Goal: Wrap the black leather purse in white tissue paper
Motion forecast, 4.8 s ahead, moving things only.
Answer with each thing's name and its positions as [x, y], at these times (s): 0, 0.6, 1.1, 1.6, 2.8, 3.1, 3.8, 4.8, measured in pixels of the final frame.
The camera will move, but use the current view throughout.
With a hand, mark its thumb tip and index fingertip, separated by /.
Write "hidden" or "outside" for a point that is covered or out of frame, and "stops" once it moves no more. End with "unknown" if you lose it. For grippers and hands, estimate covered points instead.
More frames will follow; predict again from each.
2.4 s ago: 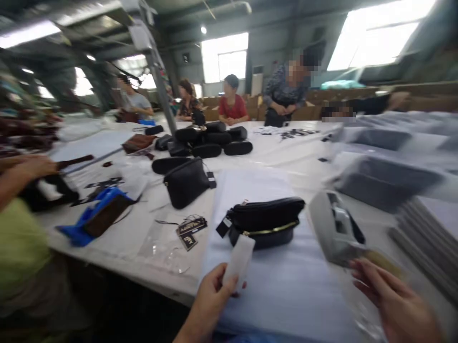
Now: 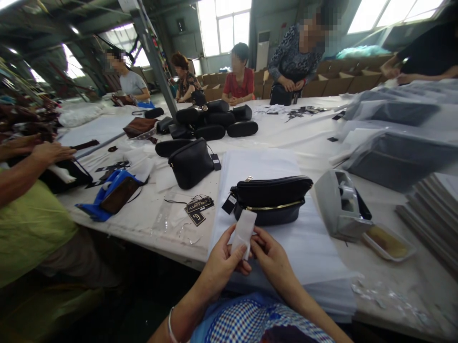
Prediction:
black leather purse: [271, 201] [271, 201] [271, 201] [276, 208] [264, 194] [264, 205] [264, 206] [268, 206]
left hand: [248, 246]/[238, 226] [250, 247]/[234, 221] [244, 245]/[240, 229] [235, 237]/[237, 248] [225, 214]/[234, 189] [233, 228]/[233, 196] [236, 203]/[235, 188] [252, 212]/[260, 196]
right hand: [249, 240]/[246, 229] [247, 236]/[246, 223] [288, 214]/[283, 197] [298, 214]/[281, 194] [306, 210]/[285, 198] [294, 221]/[277, 214] [298, 222]/[286, 208] [270, 157]/[268, 159]

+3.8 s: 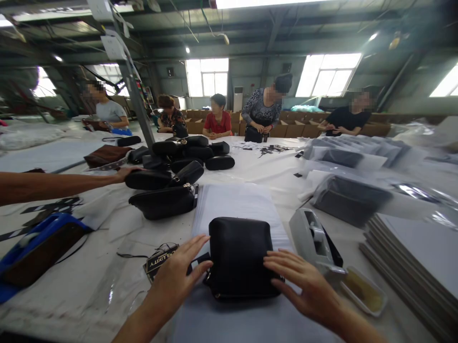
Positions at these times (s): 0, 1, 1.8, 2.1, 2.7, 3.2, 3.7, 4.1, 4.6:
white tissue paper sheet: [240, 307] [240, 307] [226, 200] [226, 198] [226, 200] [247, 234] [255, 260] [250, 259] [250, 260]
left hand: [208, 260]/[208, 238] [229, 263]/[237, 245] [228, 259]/[236, 244] [226, 258]/[237, 244] [225, 253]/[231, 228] [229, 235]/[230, 240] [231, 286]/[233, 287] [232, 292]/[240, 282] [223, 288]/[231, 284]
right hand: [277, 280]/[263, 263] [246, 193]/[244, 194] [247, 190]/[249, 187] [248, 188]/[249, 188] [257, 199]/[249, 200] [276, 256]/[265, 255] [301, 294]/[287, 293] [275, 321]/[262, 289] [273, 321]/[261, 318]

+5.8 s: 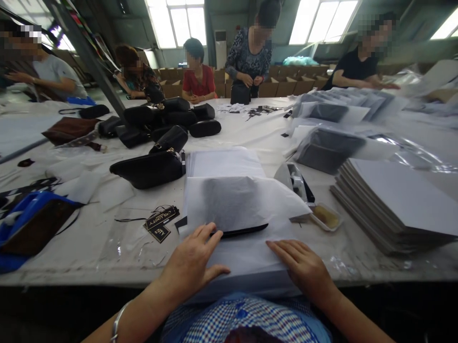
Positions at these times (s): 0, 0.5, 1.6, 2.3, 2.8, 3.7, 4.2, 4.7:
white tissue paper sheet: [238, 207] [237, 208] [241, 214] stops
left hand: [226, 267]/[221, 234] [223, 252]/[222, 229] [221, 247]/[223, 249] [223, 243]/[231, 238] [234, 231]/[249, 222] [226, 242]/[245, 239] stops
right hand: [288, 256]/[269, 245] [293, 283]/[277, 274] [281, 235]/[268, 228] [286, 237]/[274, 227] [290, 238]/[276, 227] [294, 293]/[280, 276] [274, 286]/[267, 287] [300, 286]/[285, 265]

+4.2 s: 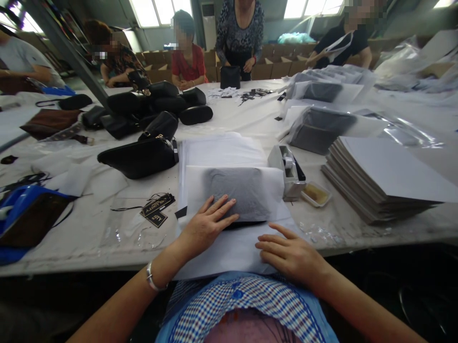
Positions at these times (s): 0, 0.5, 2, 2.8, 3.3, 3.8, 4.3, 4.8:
white tissue paper sheet: [234, 197] [234, 197] [235, 195] [237, 195] [235, 197] [236, 202] [235, 207] [237, 207]
left hand: [220, 221]/[238, 217] [220, 220]/[238, 216] [220, 219]/[238, 216] [223, 220]/[238, 216] [222, 221]/[238, 216] [232, 227]/[238, 216] [233, 231]/[230, 231] [231, 218]/[228, 225]
right hand: [265, 256]/[259, 256] [289, 253]/[276, 237] [322, 204]/[324, 187] [313, 244]/[307, 246] [289, 262]/[277, 256] [280, 249]/[280, 252] [276, 228]/[277, 227] [277, 266]/[269, 266]

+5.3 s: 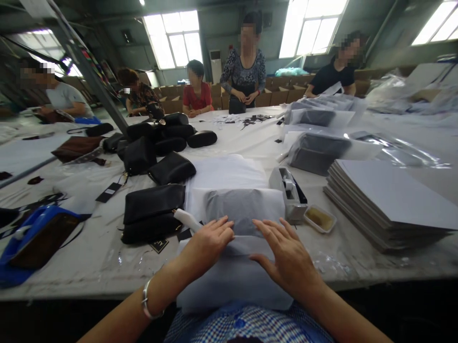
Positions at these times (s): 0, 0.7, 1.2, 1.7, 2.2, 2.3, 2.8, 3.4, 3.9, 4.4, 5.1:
white tissue paper sheet: [238, 225] [234, 216] stops
piece of clear tape: hidden hidden hidden hidden hidden hidden hidden [306, 219] [274, 221] [252, 207] [256, 205]
left hand: [232, 239]/[234, 236] [216, 233]/[222, 231] [218, 225]/[219, 226] [217, 216]/[219, 206] [224, 233]/[241, 221] stops
right hand: [256, 251]/[256, 225] [262, 228]/[256, 228] [257, 222]/[259, 223] [253, 218]/[262, 221] [288, 206]/[289, 202] [302, 203]/[303, 197] [300, 197]/[299, 199] [309, 223]/[311, 223] [279, 223]/[274, 224] [252, 211]/[258, 205] [297, 197]/[296, 199]

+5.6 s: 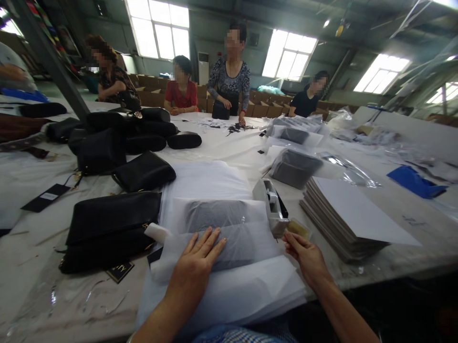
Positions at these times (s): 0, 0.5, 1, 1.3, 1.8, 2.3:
white tissue paper sheet: [220, 234] [218, 235] [213, 240] [211, 236] [216, 231] [218, 231]
piece of clear tape: [286, 232] [263, 236] [200, 229] [202, 227] hidden hidden
left hand: [205, 255]/[225, 240] [202, 244]/[217, 225] [192, 238]/[200, 215] [192, 237]/[197, 214] [213, 251]/[212, 224] [203, 262]/[210, 237]
right hand: [287, 236]/[285, 235] [270, 242]/[263, 240] [207, 233]/[212, 233] [205, 231]/[211, 211] [230, 269]/[220, 244] [230, 259]/[225, 235]

